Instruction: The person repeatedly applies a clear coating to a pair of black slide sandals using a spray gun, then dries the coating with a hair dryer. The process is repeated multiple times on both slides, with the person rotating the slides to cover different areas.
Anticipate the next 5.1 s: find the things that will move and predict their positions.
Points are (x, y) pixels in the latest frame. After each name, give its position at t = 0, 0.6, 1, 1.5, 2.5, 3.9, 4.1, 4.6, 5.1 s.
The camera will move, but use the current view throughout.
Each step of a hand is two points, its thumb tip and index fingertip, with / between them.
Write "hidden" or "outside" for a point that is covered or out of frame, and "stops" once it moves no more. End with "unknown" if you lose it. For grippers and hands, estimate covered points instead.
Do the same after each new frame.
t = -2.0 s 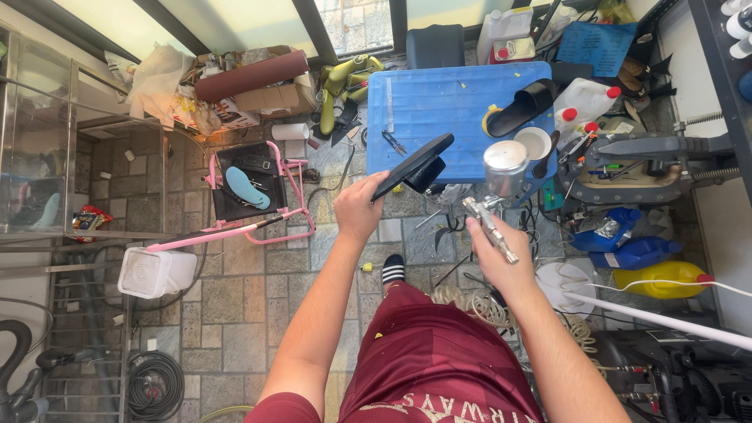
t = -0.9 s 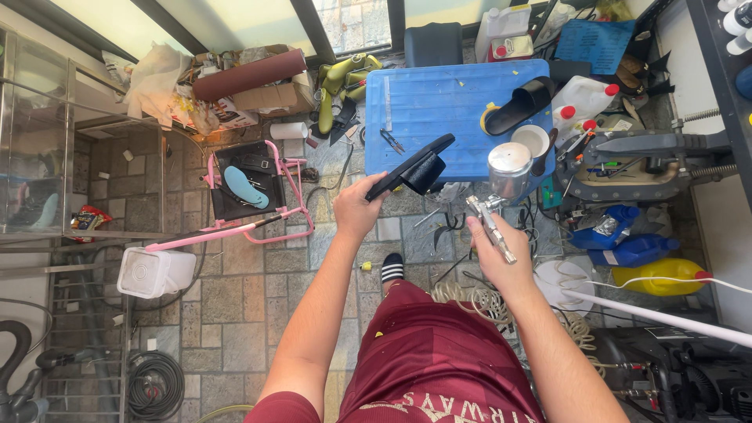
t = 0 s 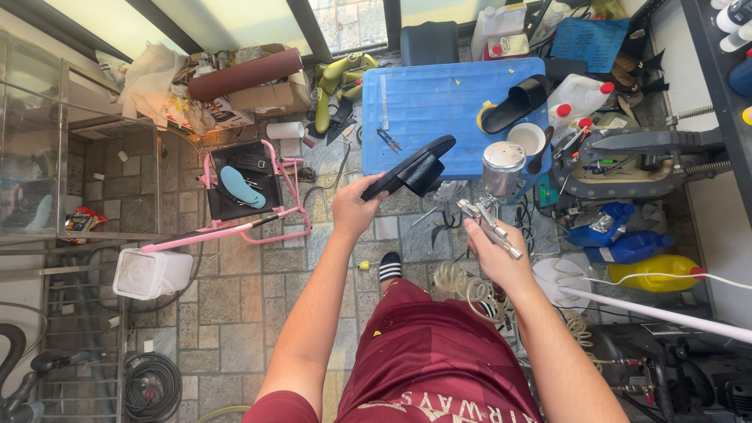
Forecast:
black slide sandal: (412, 167) (406, 163) (443, 178) (478, 175) (484, 193) (431, 167) stops
metal spray gun with cup: (490, 213) (520, 199) (527, 208) (537, 218) (548, 233) (495, 214) stops
left hand: (387, 193)/(382, 173) (381, 192)/(376, 173) (426, 206)/(422, 195) (423, 274)/(436, 256) (383, 327)/(364, 241) (402, 191)/(401, 176) stops
right hand: (468, 223)/(469, 237) (470, 219)/(484, 221) (466, 213)/(489, 211) (474, 222)/(500, 222) (481, 229)/(508, 231) (476, 223)/(480, 233) (470, 227)/(473, 244) (471, 225)/(476, 246) (476, 224)/(480, 239)

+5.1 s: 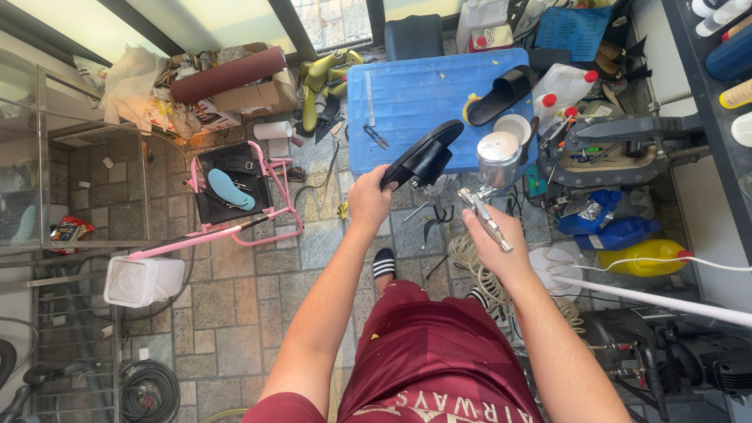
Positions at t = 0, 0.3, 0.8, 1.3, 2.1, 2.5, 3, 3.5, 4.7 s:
black slide sandal: (423, 156) (422, 156) (419, 159) (417, 161) (414, 162) (415, 163) (413, 164) (414, 167) (413, 171)
metal spray gun with cup: (486, 201) (475, 206) (487, 202) (493, 199) (473, 211) (485, 204) (482, 204) (470, 213) (471, 214)
right hand: (467, 214)/(473, 228) (457, 221)/(461, 235) (465, 215)/(469, 232) (472, 208)/(478, 224) (453, 221)/(459, 244) (463, 214)/(463, 229) (462, 215)/(467, 227) (450, 225)/(458, 247) (453, 224)/(461, 239)

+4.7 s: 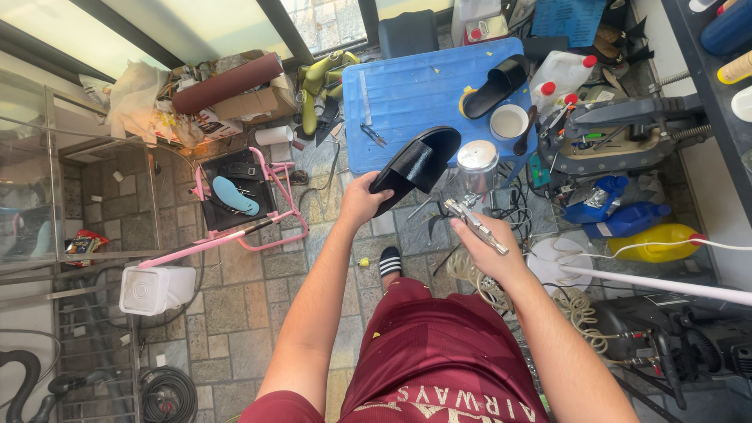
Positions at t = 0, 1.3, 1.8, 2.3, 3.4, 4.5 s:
metal spray gun with cup: (474, 210) (479, 208) (480, 213) (495, 204) (489, 207) (480, 214)
right hand: (455, 221)/(463, 236) (462, 221)/(467, 232) (460, 225)/(468, 245) (475, 214)/(478, 234) (466, 218)/(473, 238) (461, 226)/(465, 243)

